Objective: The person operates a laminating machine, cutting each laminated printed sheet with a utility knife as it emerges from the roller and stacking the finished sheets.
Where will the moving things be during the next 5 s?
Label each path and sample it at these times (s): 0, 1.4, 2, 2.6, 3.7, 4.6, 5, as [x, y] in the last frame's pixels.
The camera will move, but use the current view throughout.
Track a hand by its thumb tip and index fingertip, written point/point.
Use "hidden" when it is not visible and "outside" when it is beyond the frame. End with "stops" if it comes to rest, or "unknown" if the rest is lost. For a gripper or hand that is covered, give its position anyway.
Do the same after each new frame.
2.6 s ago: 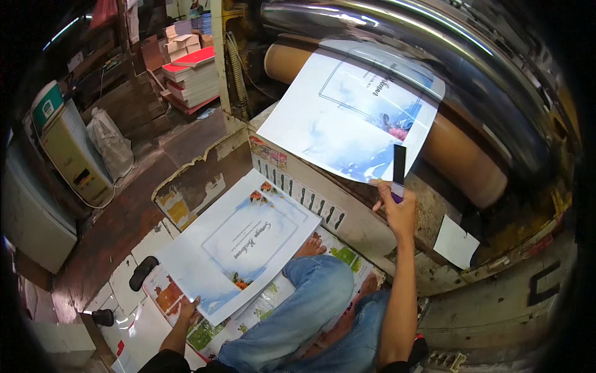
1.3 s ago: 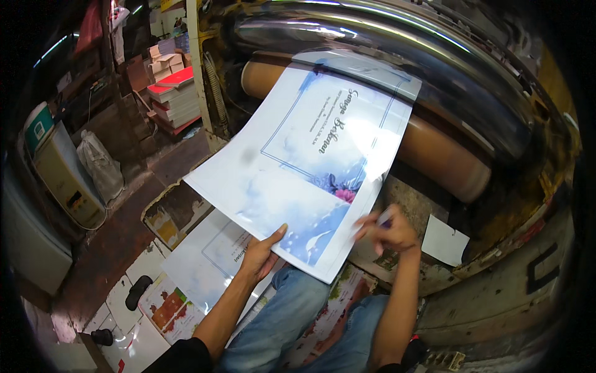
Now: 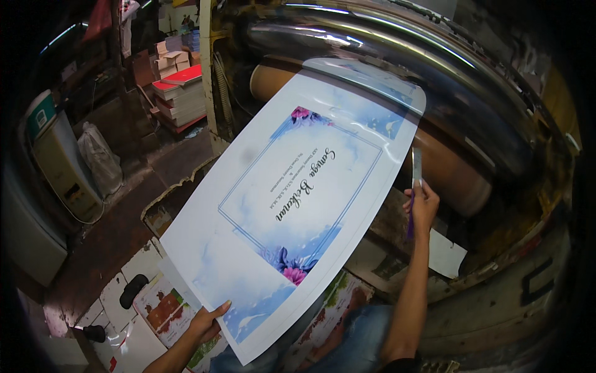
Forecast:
purple-handled knife: [415, 186] [311, 225] [308, 261] [290, 267] outside outside [392, 233]
laminated sheet with pink flowers: [279, 205] [194, 290] [215, 274] [211, 272] hidden hidden hidden
laminated sheet with orange flowers: [363, 104] [288, 161] [277, 193] [278, 189] [295, 230] [255, 237] [245, 229]
left hand: [228, 304]/[228, 295] [152, 331]/[152, 324] [192, 306]/[188, 303] [203, 296]/[194, 293] [240, 299]/[245, 293] [201, 319]/[203, 312] [183, 309]/[185, 299]
right hand: [419, 180]/[416, 177] [310, 229]/[314, 226] [294, 267]/[297, 263] [279, 284]/[287, 278] outside outside [396, 230]/[398, 223]

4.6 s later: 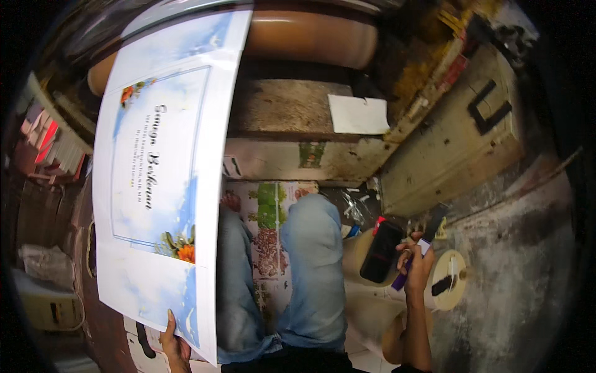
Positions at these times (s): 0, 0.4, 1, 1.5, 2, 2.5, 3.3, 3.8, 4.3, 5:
purple-handled knife: [422, 247] [272, 75] [233, 25] [179, 83] [182, 165] [173, 228] [135, 288] [254, 73] [245, 40] outside
laminated sheet with orange flowers: [156, 191] [143, 190] [152, 170] [156, 282] [158, 264] [157, 262] [91, 302] [91, 302] hidden hidden
laminated sheet with orange flowers: [186, 39] [186, 39] [186, 39] [167, 60] [163, 84] [155, 108] [140, 140] [149, 156] [150, 171] [162, 201]
left hand: [170, 313]/[170, 304] [146, 316]/[146, 304] [139, 305]/[144, 296] outside/[159, 369] [166, 324]/[161, 320] [200, 318]/[169, 316] [122, 259]/[128, 250] [144, 285]/[147, 277] [157, 309]/[156, 296] [177, 331]/[174, 320]
right hand: [413, 239]/[413, 236] [272, 67]/[274, 65] [239, 29]/[229, 10] [170, 87]/[149, 80] [188, 172]/[180, 162] [176, 227]/[160, 214] [145, 300]/[155, 290] [250, 71]/[251, 74] [243, 33]/[245, 42] [244, 9]/[228, 4]

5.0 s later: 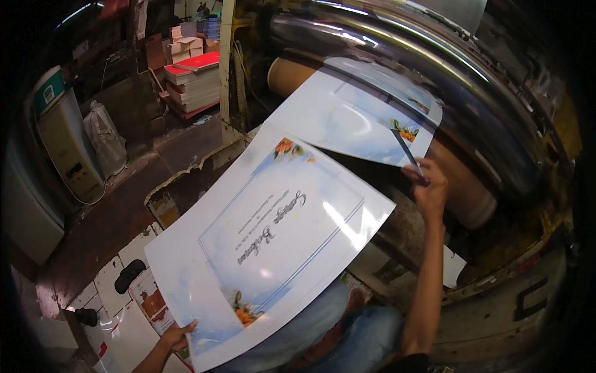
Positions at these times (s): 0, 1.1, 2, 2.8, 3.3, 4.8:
purple-handled knife: [413, 161] [261, 266] [273, 299] [246, 326] [298, 260] [338, 220]
laminated sheet with orange flowers: [261, 242] [197, 259] [140, 272] stops
laminated sheet with orange flowers: [359, 121] [201, 209] [213, 217] [220, 217] [232, 218] [214, 270]
laminated sheet with orange flowers: hidden hidden hidden hidden [292, 129] [311, 190]
left hand: [196, 326]/[196, 315] [174, 297]/[159, 301] [181, 203]/[186, 197] [216, 287]/[221, 279] [188, 294]/[189, 283] [177, 308]/[174, 298]
right hand: [417, 177]/[410, 165] [249, 273]/[255, 269] [262, 306]/[265, 299] [229, 329]/[233, 321] [300, 261]/[297, 262] [318, 221]/[320, 222]

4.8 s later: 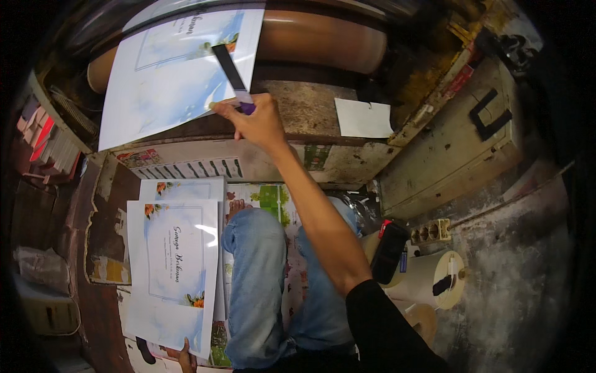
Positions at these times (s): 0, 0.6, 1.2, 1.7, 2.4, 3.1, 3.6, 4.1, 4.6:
purple-handled knife: [239, 90] [203, 150] [380, 250] [388, 286] [417, 274] [378, 277] [326, 278] [313, 246] [246, 260]
laminated sheet with orange flowers: [174, 270] [168, 254] [220, 300] stops
laminated sheet with orange flowers: [182, 75] [109, 103] [180, 138] [185, 153] [189, 191] [157, 203] [152, 309] [183, 305] [183, 301]
left hand: [185, 339]/[175, 333] [177, 304]/[161, 303] [150, 219]/[151, 206] [172, 257]/[167, 247] [193, 319]/[184, 310] [177, 340]/[171, 332] outside outside outside
right hand: [216, 108]/[220, 110] [177, 174]/[183, 168] [371, 251]/[368, 245] [392, 287]/[388, 284] [409, 275]/[413, 273] [397, 228]/[415, 226] [322, 282]/[316, 278] [314, 242]/[310, 229] [244, 255]/[243, 252]

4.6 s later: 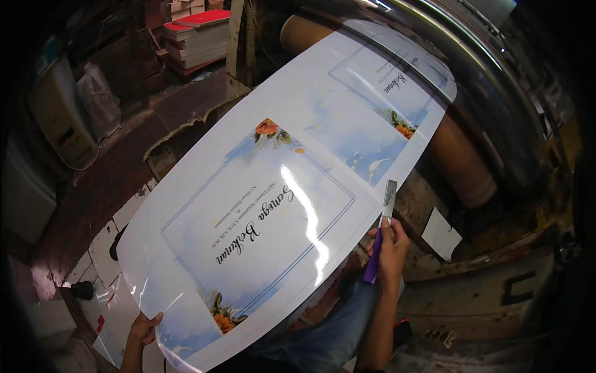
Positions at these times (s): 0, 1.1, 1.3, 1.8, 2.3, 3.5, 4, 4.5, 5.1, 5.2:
purple-handled knife: [383, 227] [381, 217] [378, 237] [371, 296] hidden [414, 180] [387, 192] [400, 194] [413, 193] [418, 195]
laminated sheet with orange flowers: [247, 238] [190, 271] [200, 248] [209, 237] [231, 245] hidden hidden hidden hidden hidden
laminated sheet with orange flowers: [363, 107] [350, 122] [353, 125] [329, 149] [337, 154] [277, 200] [256, 218] [237, 238] [221, 220] [228, 216]
laminated sheet with orange flowers: hidden hidden hidden hidden hidden [381, 81] [381, 81] [357, 110] [360, 113] [361, 115]
left hand: [161, 316]/[156, 299] [128, 327]/[124, 330] [149, 296]/[143, 298] [202, 240]/[195, 241] [225, 151]/[222, 147] [201, 302]/[201, 290] [173, 320]/[176, 309] [154, 318]/[154, 307] [175, 271]/[173, 268] [189, 262]/[186, 258]
right hand: [388, 220]/[382, 221] [384, 226]/[376, 198] [376, 241]/[369, 212] [368, 301]/[358, 273] [391, 301]/[373, 287] [416, 172]/[408, 176] [393, 187]/[386, 190] [376, 186]/[380, 195] [390, 187]/[385, 193] [393, 191]/[387, 195]

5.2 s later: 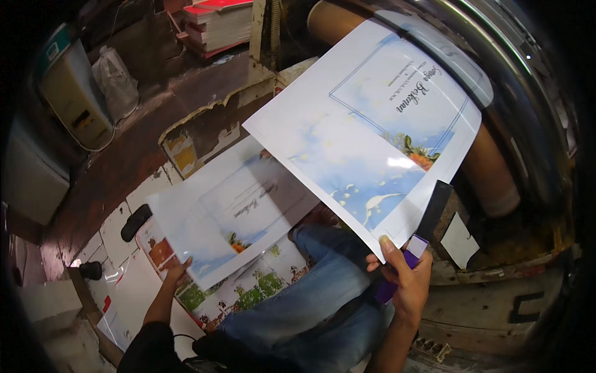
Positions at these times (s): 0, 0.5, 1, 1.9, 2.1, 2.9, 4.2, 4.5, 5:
purple-handled knife: [415, 247] [394, 272] [338, 291] [444, 151] [460, 159] [436, 144] [451, 353] outside [437, 356]
laminated sheet with orange flowers: [233, 214] [231, 205] [208, 194] hidden hidden hidden hidden hidden hidden
laminated sheet with orange flowers: [368, 135] [371, 148] [354, 142] [313, 160] [308, 168] [238, 205] [325, 299] stops
laminated sheet with orange flowers: hidden hidden hidden [422, 61] [422, 61] [413, 77] [395, 151] [390, 176] [376, 170]
left hand: [191, 258]/[190, 253] [240, 263]/[210, 236] [234, 221]/[262, 214] [228, 248]/[228, 236] [222, 258]/[222, 245] [170, 263]/[168, 254] [351, 194]/[353, 188] [343, 227]/[345, 219] [317, 232]/[319, 224]
right hand: [387, 240]/[382, 239] [362, 268]/[357, 272] [308, 296]/[304, 297] [448, 146]/[441, 149] [462, 151]/[469, 140] [424, 143]/[422, 141] outside outside [433, 352]/[432, 352]

